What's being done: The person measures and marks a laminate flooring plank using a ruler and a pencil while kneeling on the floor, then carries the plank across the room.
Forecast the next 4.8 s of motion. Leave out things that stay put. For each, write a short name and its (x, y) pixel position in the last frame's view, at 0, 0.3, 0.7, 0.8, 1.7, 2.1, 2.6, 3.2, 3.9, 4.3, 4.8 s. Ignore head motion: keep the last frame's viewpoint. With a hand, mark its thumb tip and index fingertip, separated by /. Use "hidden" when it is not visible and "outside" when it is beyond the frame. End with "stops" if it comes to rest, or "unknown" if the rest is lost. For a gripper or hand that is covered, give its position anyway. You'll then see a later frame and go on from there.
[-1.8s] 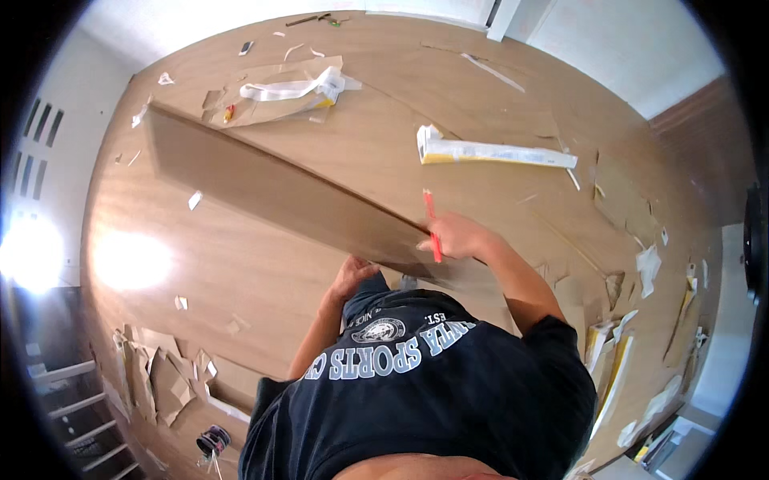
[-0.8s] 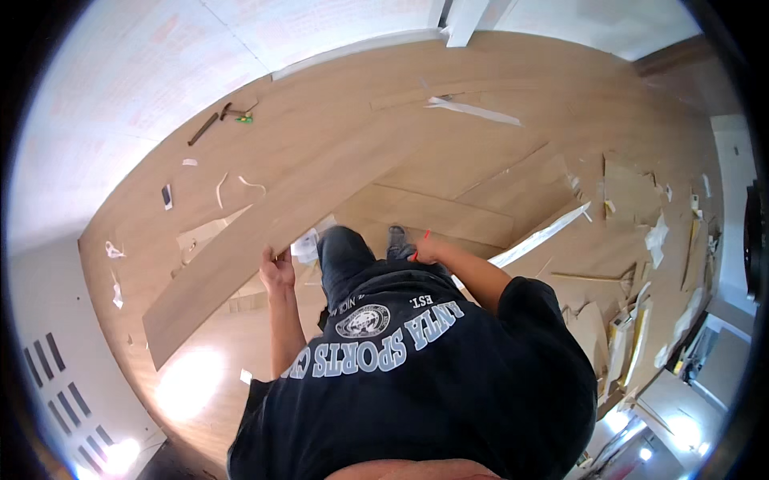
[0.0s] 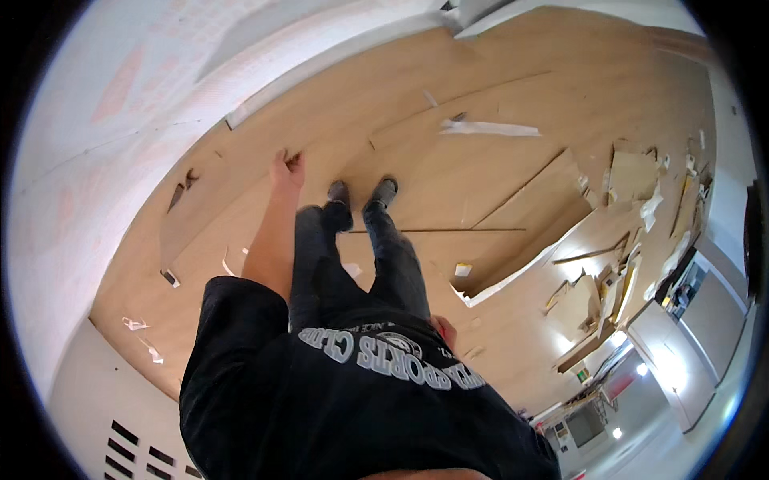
red pencil: (456, 213) (452, 162) (423, 110) (429, 128) (470, 174) (497, 161) (442, 97) (260, 122) (318, 100) (323, 92) (321, 101)
wide laminate flooring plank: (288, 126) (306, 94) (330, 87) (332, 89) (330, 92) (330, 92) (330, 92) (330, 92) (342, 98) (342, 101) (336, 111)
metal L-shaped square ruler: (437, 110) (437, 110) (437, 110) (437, 110) (437, 110) (487, 147) (429, 102) (255, 130) (248, 135) (261, 142) (254, 155)
long narrow laminate offcut strip: (457, 106) (457, 106) (457, 106) (459, 116) (477, 150) (532, 150) (532, 150) hidden hidden hidden hidden
left hand: (287, 157)/(288, 154) (298, 106)/(300, 103) (328, 101)/(330, 97) (339, 105)/(344, 104) (236, 235)/(233, 234) (257, 208)/(254, 207) (278, 208)/(271, 205) (254, 140)/(249, 139) (242, 147)/(236, 147) (258, 148)/(251, 148) (259, 156)/(253, 159)
right hand: (431, 323)/(428, 324) (443, 163)/(446, 158) (417, 116)/(419, 110) (427, 135)/(429, 131) (457, 167)/(471, 174) (486, 162)/(494, 152) (431, 98)/(436, 94) (260, 133)/(256, 128) (320, 110)/(309, 103) (320, 103)/(314, 92) (316, 114)/(313, 102)

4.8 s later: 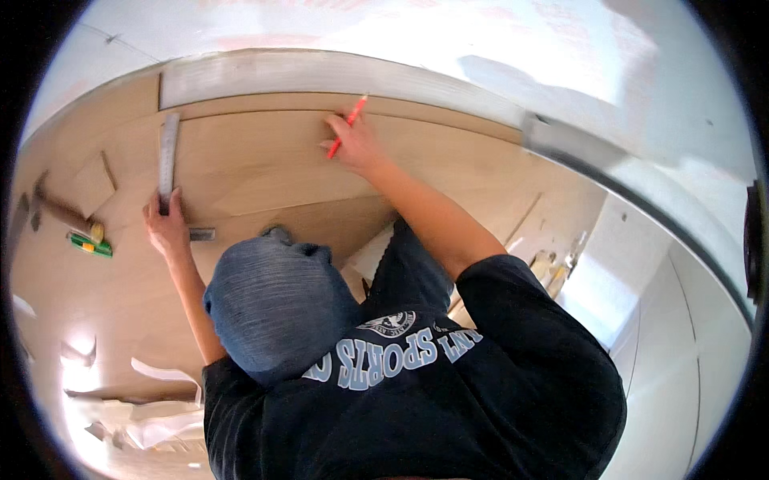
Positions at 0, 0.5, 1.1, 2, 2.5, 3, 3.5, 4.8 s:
red pencil: (347, 126) (356, 132) (355, 114) (172, 61) (174, 60) (175, 56) (171, 57) (172, 63)
wide laminate flooring plank: (361, 156) (359, 155) (373, 172) (167, 227) stops
metal L-shaped square ruler: (166, 180) (170, 168) (180, 124) stops
left hand: (176, 190)/(160, 188) (182, 185)/(171, 189) (177, 148)/(158, 136) (155, 160)/(149, 134) (156, 161)/(150, 135) (157, 152)/(152, 128) (155, 156)/(150, 133) (158, 159)/(153, 131)
right hand: (324, 145)/(331, 120) (329, 150)/(337, 124) (338, 118)/(333, 98) (159, 84)/(170, 68) (163, 86)/(172, 73) (164, 80)/(171, 68) (163, 81)/(169, 71) (164, 79)/(169, 76)

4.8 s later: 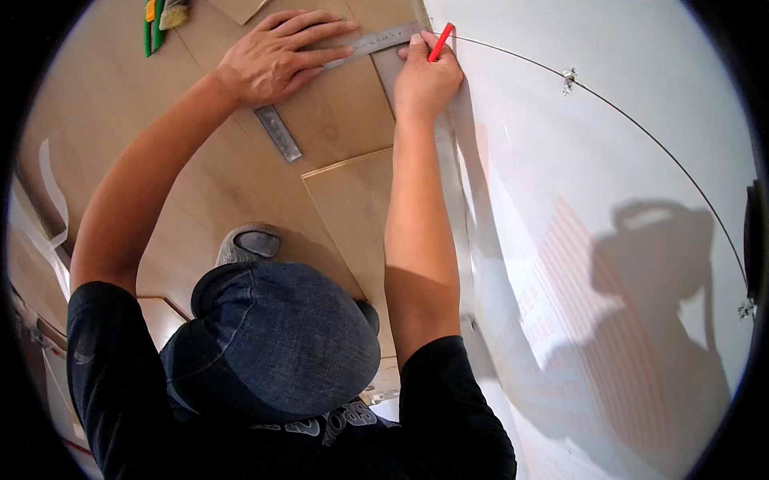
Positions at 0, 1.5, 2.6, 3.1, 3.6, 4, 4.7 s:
red pencil: (440, 44) (396, 105) (393, 104) (392, 103) (383, 240) (357, 218) (377, 192)
metal L-shaped square ruler: (351, 49) (346, 53) (346, 52) (349, 51) (343, 53) (285, 104) (301, 147)
left hand: (313, 66)/(349, 46) (324, 71)/(347, 52) (321, 69)/(344, 50) (323, 70)/(348, 49) (323, 74)/(348, 49) (327, 55)/(353, 27) (286, 159)/(301, 136)
right hand: (420, 40)/(419, 39) (373, 74)/(383, 71) (373, 72)/(379, 68) (372, 71)/(381, 67) (374, 228)/(387, 210) (348, 209)/(362, 193) (366, 180)/(378, 168)

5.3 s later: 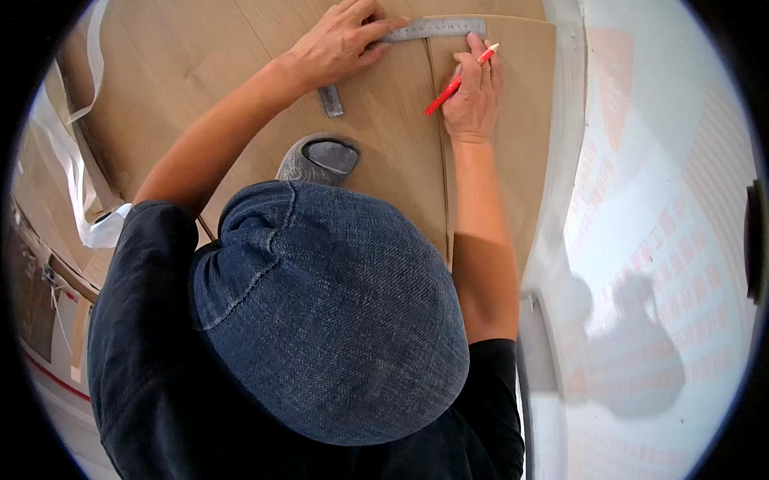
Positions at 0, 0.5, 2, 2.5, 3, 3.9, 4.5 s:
red pencil: (461, 79) (453, 78) (456, 79) (456, 79) (455, 80) (511, 68) (500, 72)
left hand: (385, 46)/(406, 21) (374, 48)/(397, 22) (394, 47)/(419, 32) (395, 46)/(421, 32) (395, 48)/(417, 34) (392, 51)/(431, 34) (389, 46)/(431, 35)
right hand: (458, 68)/(459, 57) (452, 69)/(451, 55) (454, 71)/(454, 57) (454, 71)/(454, 58) (455, 70)/(455, 57) (494, 42)/(497, 40) (485, 46)/(488, 43)

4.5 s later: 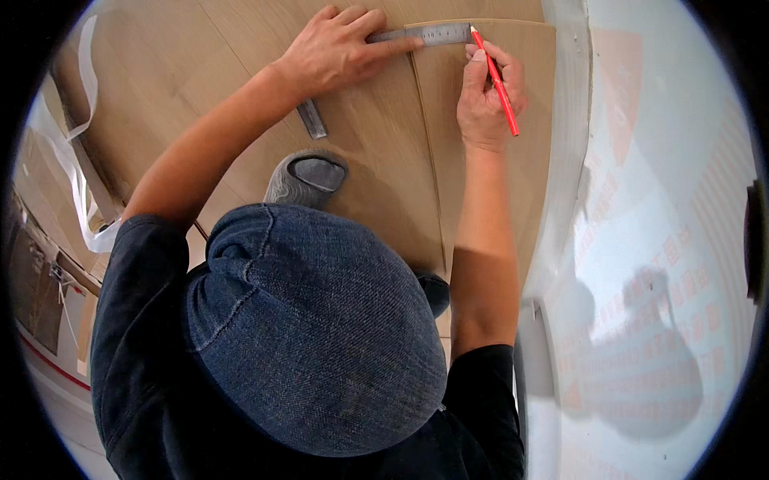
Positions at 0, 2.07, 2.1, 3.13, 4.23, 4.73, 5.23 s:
red pencil: (495, 80) (410, 260) (412, 261) (367, 307) (366, 335) (398, 332) (386, 335)
wide laminate flooring plank: (499, 228) (499, 228) (499, 228) (499, 228) (476, 237) (481, 248) (485, 233)
metal L-shaped square ruler: (396, 36) (455, 207) (459, 228) (387, 309) hidden (413, 325) (404, 327)
left hand: (376, 56)/(419, 42) (455, 187)/(472, 159) (480, 221)/(497, 193) (443, 347)/(439, 333) (444, 253)/(484, 250) (444, 244)/(483, 242) (456, 223)/(492, 216)
right hand: (478, 52)/(482, 48) (386, 269)/(431, 253) (384, 270)/(430, 250) (370, 304)/(372, 307) (373, 330)/(375, 328) (404, 329)/(408, 329) (393, 330)/(397, 330)

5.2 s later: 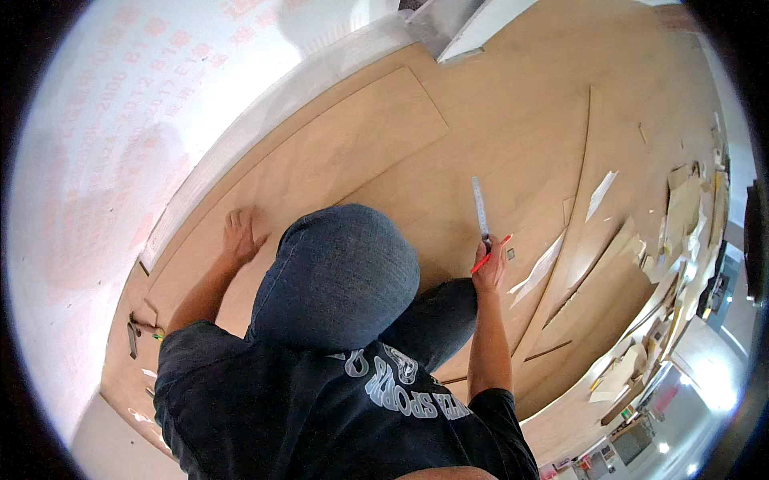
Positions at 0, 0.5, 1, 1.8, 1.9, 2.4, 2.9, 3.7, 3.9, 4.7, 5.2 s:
red pencil: (490, 254) (481, 217) (450, 98) (435, 86) (434, 85) (433, 87) (434, 88) (434, 90) (430, 86) (464, 173) (467, 171)
wide laminate flooring plank: (282, 186) (327, 162) stops
metal L-shaped square ruler: (483, 224) (469, 186) (429, 74) (416, 59) (416, 59) (416, 60) (417, 60) (417, 62) (419, 63) (448, 144) (449, 144)
left hand: (264, 231)/(250, 204) (372, 52)/(370, 34) (389, 51)/(393, 39) (392, 56)/(402, 44) (392, 57)/(403, 45) (392, 57)/(402, 46) (393, 58)/(403, 46) (391, 60)/(403, 47) (390, 58)/(402, 46) (417, 138)/(436, 128) (416, 140)/(438, 130)
right hand: (481, 243)/(489, 235) (468, 208)/(478, 197) (435, 92)/(442, 80) (425, 81)/(425, 71) (425, 81)/(425, 71) (427, 82)/(425, 72) (427, 83)/(426, 73) (428, 84)/(426, 73) (428, 84)/(427, 68) (452, 169)/(463, 155) (455, 165)/(463, 154)

